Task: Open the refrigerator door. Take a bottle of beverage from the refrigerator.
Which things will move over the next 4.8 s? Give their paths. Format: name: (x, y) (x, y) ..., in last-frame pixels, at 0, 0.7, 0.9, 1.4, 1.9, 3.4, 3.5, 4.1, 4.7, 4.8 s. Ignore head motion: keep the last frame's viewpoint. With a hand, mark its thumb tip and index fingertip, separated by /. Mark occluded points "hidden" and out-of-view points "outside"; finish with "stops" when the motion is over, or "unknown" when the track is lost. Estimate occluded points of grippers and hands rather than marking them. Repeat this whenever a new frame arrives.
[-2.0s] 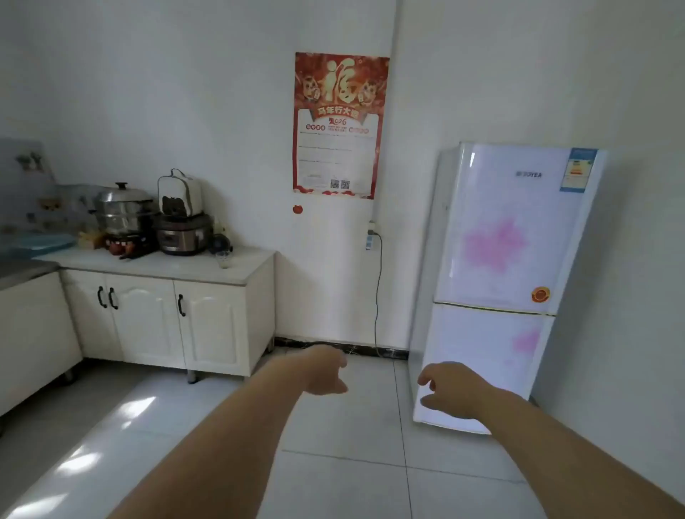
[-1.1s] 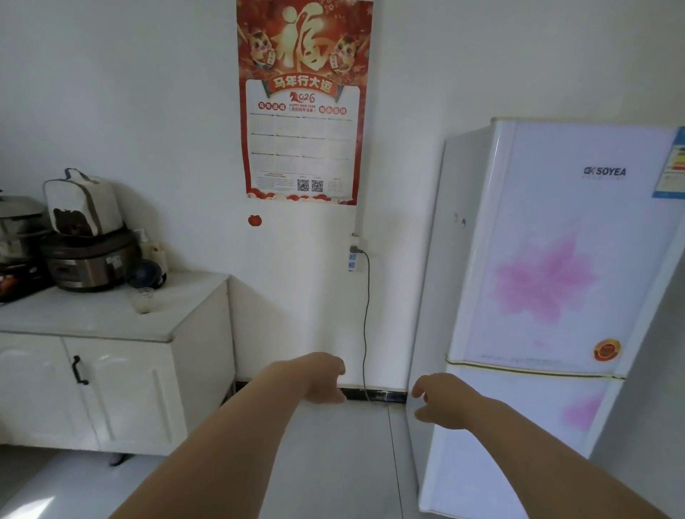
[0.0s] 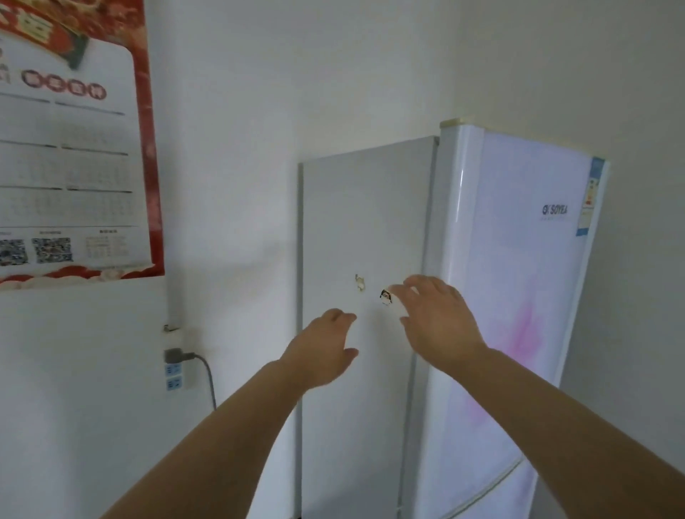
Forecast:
upper refrigerator door with pink flower: (512, 310) (517, 305) (525, 309) (551, 332) (623, 386) outside stops
beverage bottle with red label: hidden hidden hidden hidden outside outside outside outside (663, 457) (665, 459)
white bottle cap: hidden hidden hidden hidden hidden (673, 413) (673, 413) (673, 413) (681, 422) (681, 424)
left hand: (358, 342)/(354, 305) (412, 254)/(413, 222) (411, 252)/(413, 228) (413, 255)/(413, 228) (481, 296)/(495, 264) (666, 382)/(671, 346) (669, 386)/(671, 352) (616, 419)/(623, 394) (566, 457)/(564, 435) (563, 461)/(561, 437)
right hand: (408, 317)/(394, 287) (421, 245)/(419, 221) (427, 251)/(424, 218) (466, 262)/(460, 221) (628, 329)/(626, 247) outside outside (681, 479)/outside (639, 453)/(682, 449) (643, 453)/(682, 450)

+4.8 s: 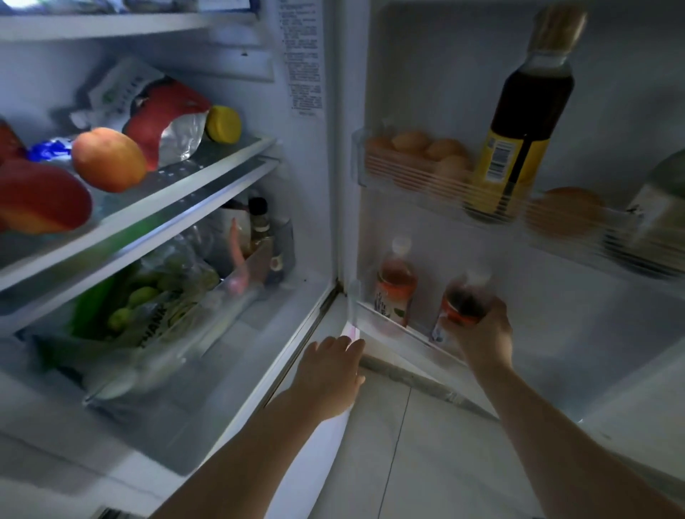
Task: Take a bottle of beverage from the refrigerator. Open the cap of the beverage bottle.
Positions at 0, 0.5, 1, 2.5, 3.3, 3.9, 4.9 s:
beverage bottle with red label: (460, 315) (461, 319) (457, 331) hidden hidden hidden hidden
white bottle cap: (478, 276) (464, 276) (457, 275) hidden hidden hidden hidden
left hand: (366, 367)/(364, 332) (368, 377)/(362, 340) (370, 396)/(359, 349) unknown
right hand: (442, 318)/(474, 297) (441, 323)/(468, 290) (433, 340)/(459, 287) unknown

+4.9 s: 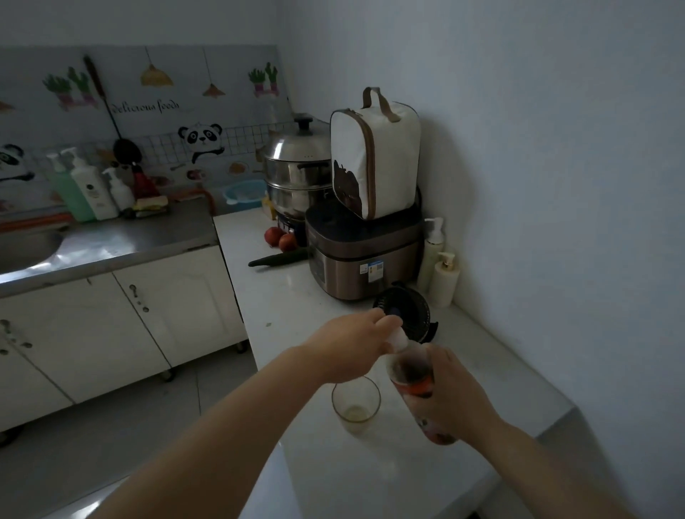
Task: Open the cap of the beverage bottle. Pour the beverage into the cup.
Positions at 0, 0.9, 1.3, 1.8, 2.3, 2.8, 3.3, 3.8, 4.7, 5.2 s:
beverage bottle with red label: (420, 388) (416, 376) (415, 375) (416, 375) (416, 378) (421, 379) (430, 393) (432, 395) (450, 385) (449, 387)
white bottle cap: (396, 337) (393, 322) (394, 325) (395, 323) (393, 326) (368, 316) (329, 365) (326, 379) stops
left hand: (393, 344)/(402, 318) (391, 320)/(389, 316) (383, 324)/(409, 308) (391, 324)/(408, 306) (390, 328)/(411, 305) (382, 326)/(380, 299) (344, 372)/(337, 345) (340, 385)/(332, 359) stops
right hand: (399, 389)/(411, 353) (397, 377)/(407, 342) (397, 376)/(409, 339) (397, 376)/(409, 337) (396, 378)/(409, 340) (399, 379)/(410, 343) (421, 408)/(418, 367) (428, 416)/(421, 378) (440, 403)/(422, 368) (439, 406)/(421, 368)

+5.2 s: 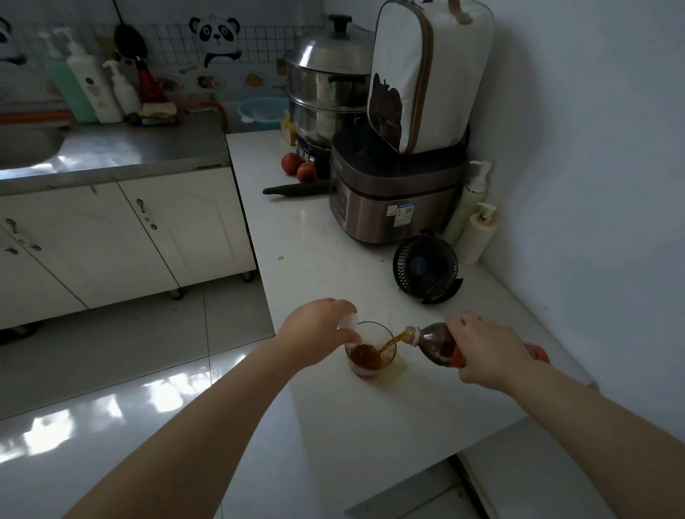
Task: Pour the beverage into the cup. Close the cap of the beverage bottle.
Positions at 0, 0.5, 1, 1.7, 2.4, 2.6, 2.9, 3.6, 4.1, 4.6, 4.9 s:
beverage bottle with red label: (474, 349) (472, 345) (452, 349) (445, 320) (446, 312) (447, 312) (447, 312) (455, 317) (516, 348) (526, 410) outside
white bottle cap: (348, 322) (351, 321) (374, 297) (432, 252) (441, 235) (439, 235) (442, 234) (452, 237) (522, 265) (544, 315) outside
left hand: (360, 328)/(356, 304) (364, 327)/(360, 303) (390, 308)/(385, 281) (444, 258)/(445, 238) (465, 221)/(461, 206) (444, 226)/(450, 215) (460, 224)/(439, 185) (457, 230)/(466, 221) (535, 255)/(521, 260) (569, 319)/(556, 304) outside
right hand: (460, 366)/(445, 325) (458, 362)/(443, 321) (423, 349)/(438, 304) (422, 319)/(438, 278) (423, 309)/(437, 265) (424, 311)/(441, 265) (424, 310)/(439, 264) (433, 316)/(444, 276) (494, 343)/(508, 306) (496, 392)/(527, 366) outside

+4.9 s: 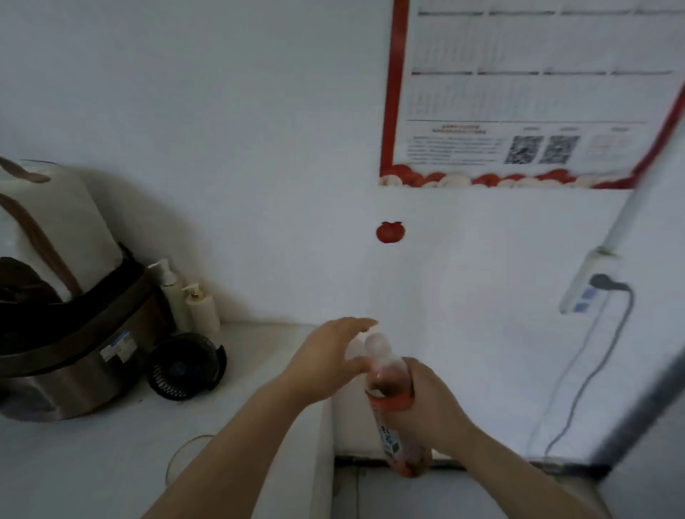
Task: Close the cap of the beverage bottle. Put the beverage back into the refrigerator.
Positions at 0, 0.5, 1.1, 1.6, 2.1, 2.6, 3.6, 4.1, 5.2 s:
beverage bottle with red label: (396, 412) outside hidden hidden hidden hidden hidden hidden hidden
white bottle cap: (377, 344) outside hidden hidden hidden hidden hidden hidden hidden
left hand: (381, 355)/(379, 318) outside unknown
right hand: (372, 400)/(374, 383) outside unknown

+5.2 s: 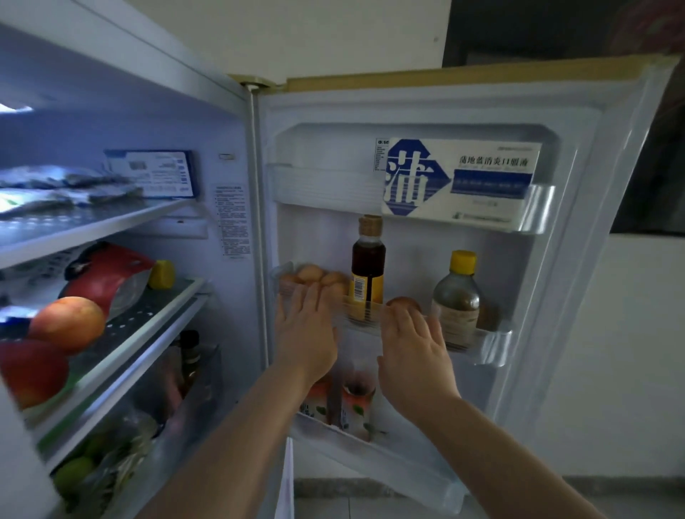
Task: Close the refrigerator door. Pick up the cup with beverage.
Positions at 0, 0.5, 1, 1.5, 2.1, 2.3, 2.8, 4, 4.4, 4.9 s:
upper refrigerator door with pink flower: (428, 284) (421, 324) (254, 399) (162, 406) (151, 401) (189, 394) (193, 420) hidden hidden hidden
left hand: (335, 316)/(329, 271) (281, 407)/(247, 342) (46, 452)/outside outside outside outside unknown
right hand: (376, 352)/(383, 294) (516, 373)/(558, 278) (224, 424)/(259, 248) outside outside outside outside unknown

